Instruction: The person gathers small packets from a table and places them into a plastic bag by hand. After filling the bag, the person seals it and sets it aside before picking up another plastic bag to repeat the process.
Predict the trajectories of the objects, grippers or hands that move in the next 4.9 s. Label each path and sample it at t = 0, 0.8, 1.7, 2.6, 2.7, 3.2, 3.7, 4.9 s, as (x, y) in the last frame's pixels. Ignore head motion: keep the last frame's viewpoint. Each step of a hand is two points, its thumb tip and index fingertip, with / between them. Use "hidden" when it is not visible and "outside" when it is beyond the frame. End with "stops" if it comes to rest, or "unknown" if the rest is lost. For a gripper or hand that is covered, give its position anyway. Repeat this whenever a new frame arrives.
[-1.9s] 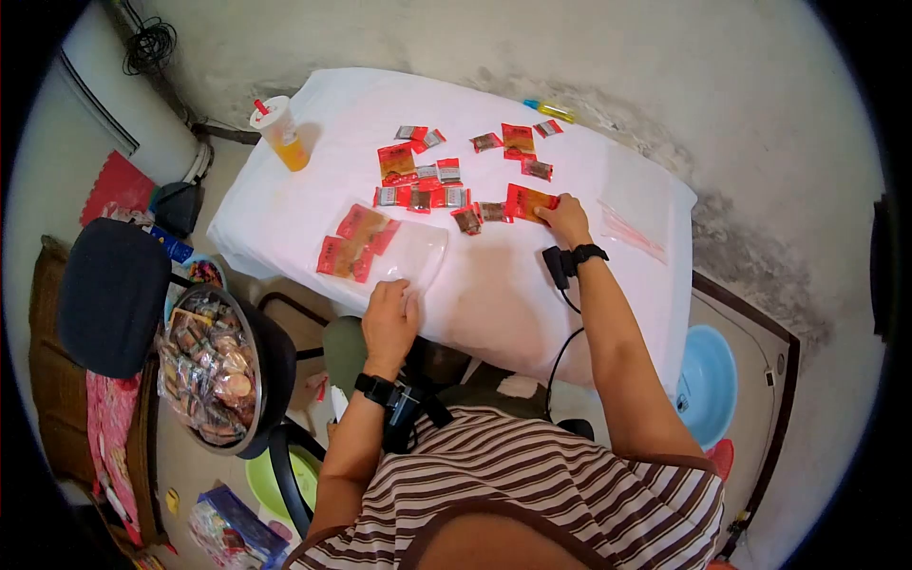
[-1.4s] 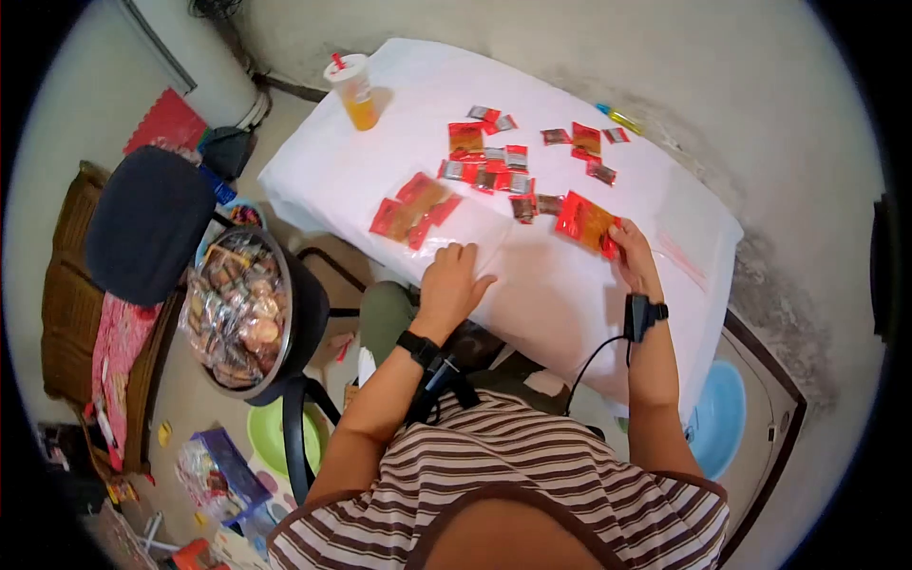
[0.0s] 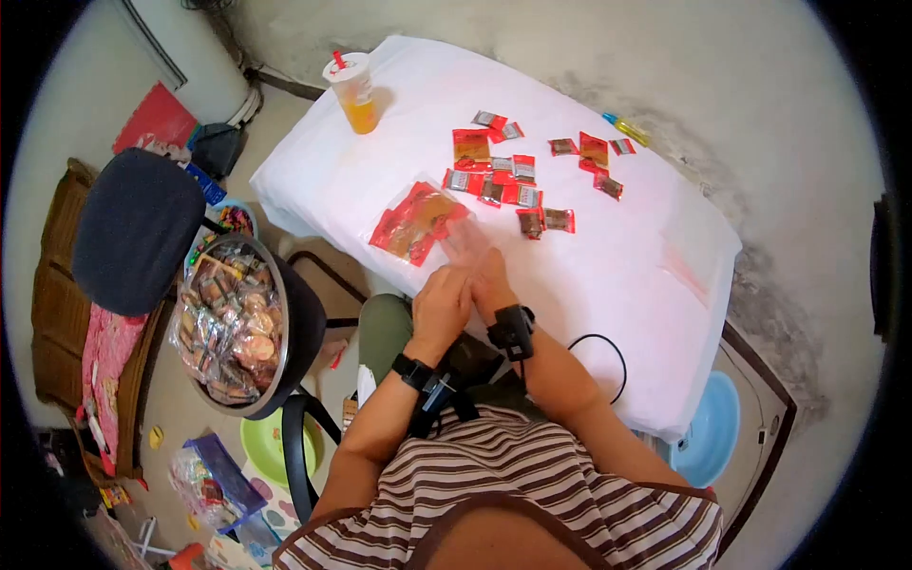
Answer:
clear zip bag: (436, 232) (455, 232) (446, 235) (429, 234) stops
large red snack packet: (593, 152) (593, 152) (581, 213) (432, 250) (424, 246) (422, 221) (422, 221) hidden
large red snack packet: (470, 148) (470, 148) (470, 148) (470, 148) (470, 148) (470, 148) (470, 148) (479, 266)
right hand: (477, 225)/(467, 211) (607, 181)/(609, 182) (608, 206)/(607, 205) (453, 247)/(455, 233) (452, 240)/(451, 229) (465, 242)/(450, 236) (492, 153)/(510, 150) (500, 258)/(494, 252)

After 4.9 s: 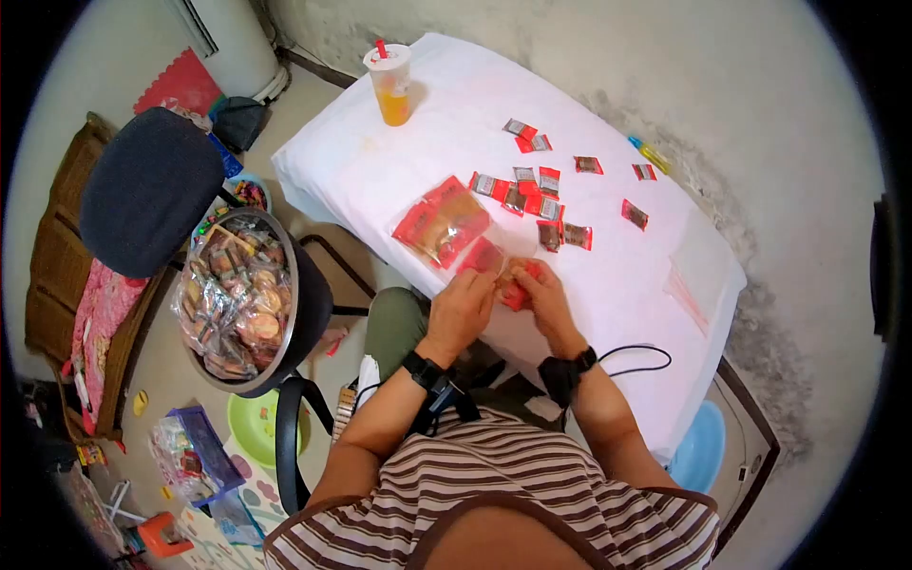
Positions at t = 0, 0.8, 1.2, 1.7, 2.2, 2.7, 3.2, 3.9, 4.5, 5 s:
clear zip bag: (459, 235) (458, 230) (469, 237) (472, 240) (484, 230) (542, 265) (539, 261) stops
large red snack packet: (497, 271) (452, 222) (452, 224) (452, 224) hidden hidden hidden hidden hidden hidden
left hand: (490, 285)/(491, 276) (483, 284)/(486, 274) (483, 301)/(483, 284) (459, 305)/(467, 293) (447, 196)/(448, 189) (495, 217)/(494, 212) (483, 212)/(482, 209) (473, 201)/(473, 196) stops
right hand: (519, 265)/(513, 259) (494, 229)/(481, 217) (519, 279)/(519, 255) (537, 258)/(527, 243) (550, 221)/(540, 210) (609, 235)/(605, 235) (621, 244)/(615, 241) (614, 228)/(610, 224) stops

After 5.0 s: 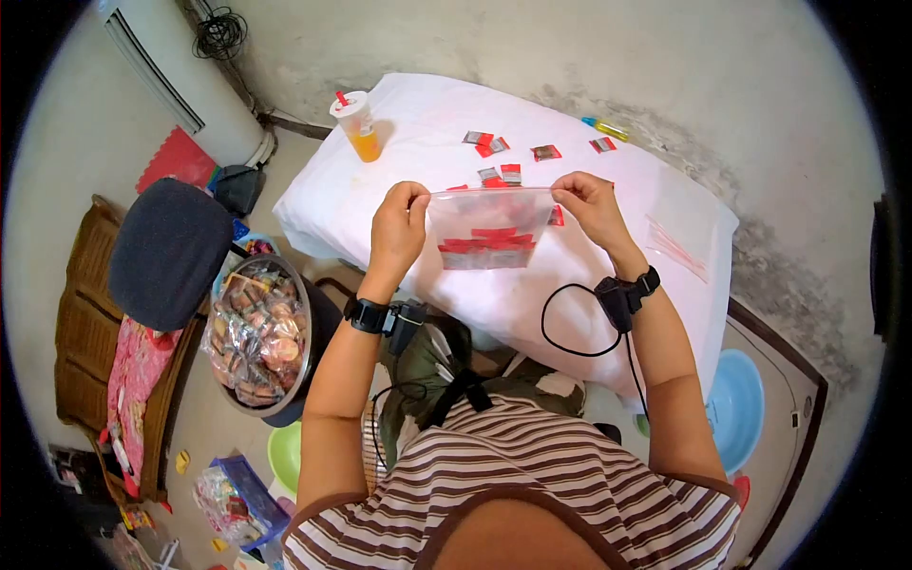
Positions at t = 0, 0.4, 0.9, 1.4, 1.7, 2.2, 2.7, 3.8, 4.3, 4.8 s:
clear zip bag: (489, 228) (502, 227) (490, 225) (441, 189) (446, 248) (440, 238) (441, 238) (259, 278) (245, 290) (267, 279)
left hand: (424, 194)/(422, 191) (488, 184)/(486, 165) (454, 190)/(452, 188) (390, 188)/(390, 183) (421, 293)/(422, 289) (458, 272)/(463, 240) (448, 265)/(446, 230) (260, 280)/(263, 285) (269, 290)/(265, 288) (282, 273)/(262, 259)
right hand: (555, 190)/(553, 190) (546, 189)/(545, 188) (541, 180)/(541, 180) (493, 162)/(493, 162) (510, 261)/(511, 262) (476, 214)/(477, 215) (473, 263)/(455, 227) (445, 225)/(439, 218) (475, 247)/(474, 242) (687, 249)/(690, 244)

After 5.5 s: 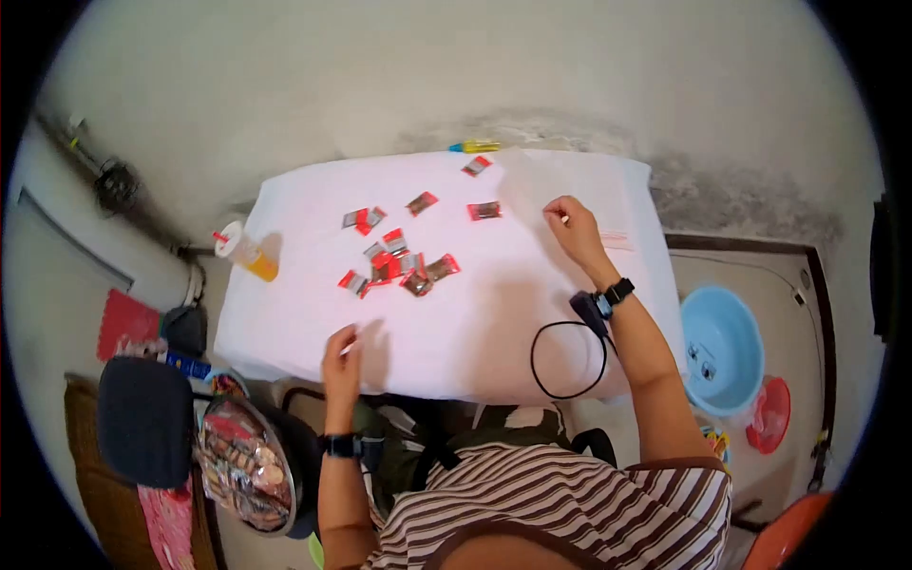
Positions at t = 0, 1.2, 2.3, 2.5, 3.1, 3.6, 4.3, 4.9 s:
clear zip bag: (539, 197) (310, 316) (353, 320) (351, 319) (358, 326) stops
small red snack packet: (442, 268) (442, 268) (354, 305) (343, 306) stops
small red snack packet: (416, 284) (416, 284) (416, 284) (416, 284) (418, 278) (396, 337) (327, 300) (327, 300)
small red snack packet: (409, 264) (409, 264) (409, 264) (409, 264) (409, 264) (409, 264) (409, 264) (422, 278)
left hand: (357, 341)/(354, 325) (324, 325)/(321, 316) (369, 334)/(365, 320) (370, 339)/(362, 325) (381, 361)/(373, 350) (376, 346)/(374, 338) stops
right hand: (549, 212)/(549, 210) (386, 312)/(389, 293) (370, 323)/(359, 303) (385, 332)/(375, 322) (418, 283)/(428, 273) (401, 332)/(399, 327) (417, 273)/(419, 255) (429, 278)/(433, 274)

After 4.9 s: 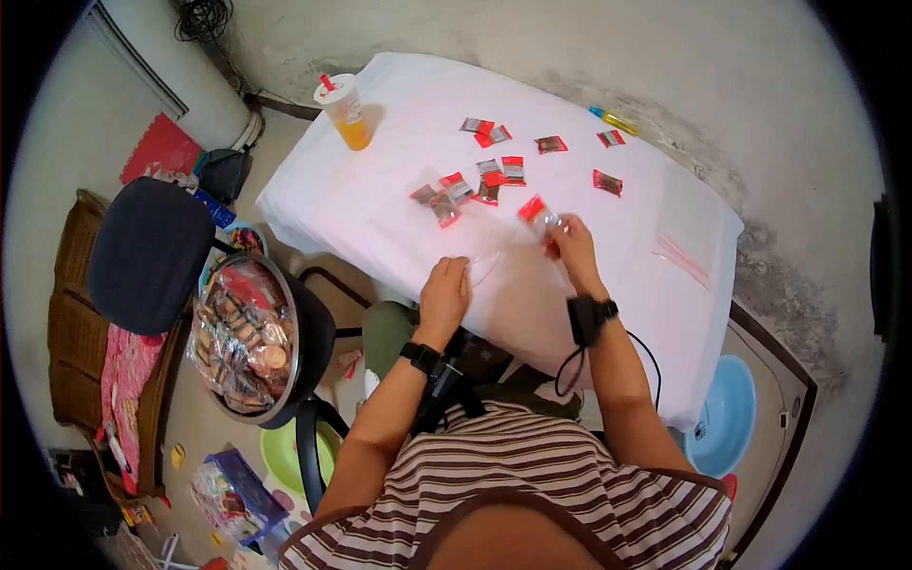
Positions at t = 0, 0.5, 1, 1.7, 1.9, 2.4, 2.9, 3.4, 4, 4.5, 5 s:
clear zip bag: (449, 231) (440, 226) (441, 229) (444, 223) (444, 225) (436, 225) (442, 223) (441, 223) (432, 219) stops
small red snack packet: (540, 218) (428, 217) (416, 220) (416, 220) (416, 220) hidden hidden hidden hidden hidden hidden
small red snack packet: (487, 192) (487, 192) (487, 192) (521, 192) (515, 251) (425, 229) (423, 228) (423, 228) hidden hidden hidden
small red snack packet: (513, 170) (513, 170) (513, 170) (513, 170) (513, 170) (513, 170) (513, 170) (529, 164) (418, 220) stops
small red snack packet: (457, 188) (457, 188) (457, 188) (457, 188) (457, 188) (457, 188) (457, 188) (457, 188) (457, 188) (457, 188) (491, 178)
right hand: (549, 222)/(549, 219) (460, 237)/(450, 224) (507, 198)/(515, 202) (528, 189)/(532, 187) (531, 246)/(530, 243) (458, 242)/(450, 232) (524, 178)/(535, 180) (533, 172)/(535, 169) (462, 232)/(455, 224) (488, 187)/(497, 194) (498, 178)/(504, 178)

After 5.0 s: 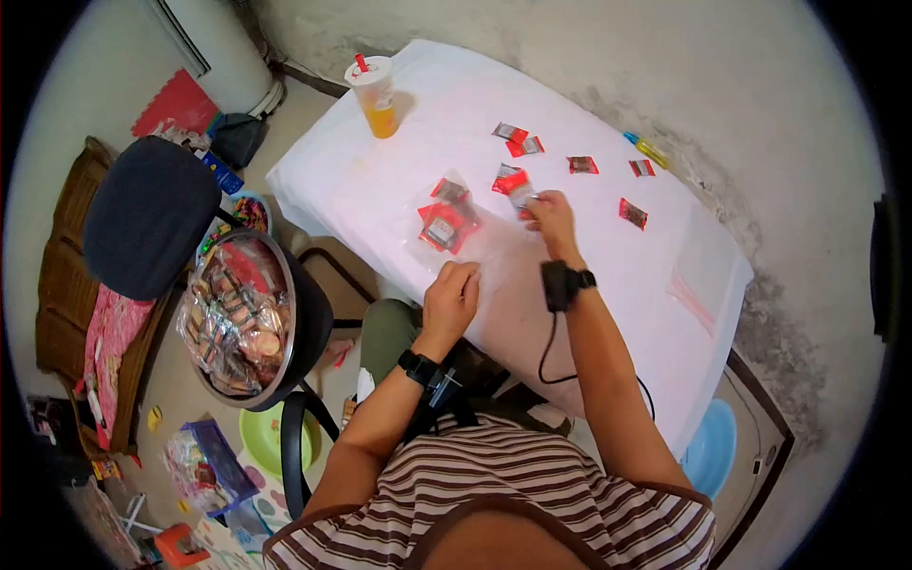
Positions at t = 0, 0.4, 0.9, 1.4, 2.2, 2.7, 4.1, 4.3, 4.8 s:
clear zip bag: (457, 228) (455, 230) (450, 227) (448, 223) (448, 226) (448, 224) (496, 209) (494, 215) (493, 217)
small red snack packet: (520, 192) (493, 274) (419, 220) (419, 220) (419, 220) (419, 220) hidden hidden hidden
small red snack packet: (506, 177) (506, 177) (506, 177) (506, 177) (541, 252) (454, 214) hidden hidden hidden
small red snack packet: (633, 214) (633, 214) (633, 214) (633, 214) (633, 214) (633, 214) (597, 251) (540, 263) (474, 229)
left hand: (475, 273)/(476, 263) (482, 271)/(483, 261) (476, 275)/(477, 264) (468, 269)/(465, 264) (479, 267)/(478, 258) (475, 263)/(478, 250) (518, 253)/(524, 235) (512, 258)/(514, 240) (509, 267)/(512, 250)
right hand: (528, 193)/(533, 194) (509, 274)/(513, 267) (507, 272)/(495, 272) (501, 187)/(523, 183) (551, 263)/(554, 260) (477, 244)/(469, 227) (602, 263)/(599, 250) (552, 272)/(555, 257) (535, 258)/(523, 251)

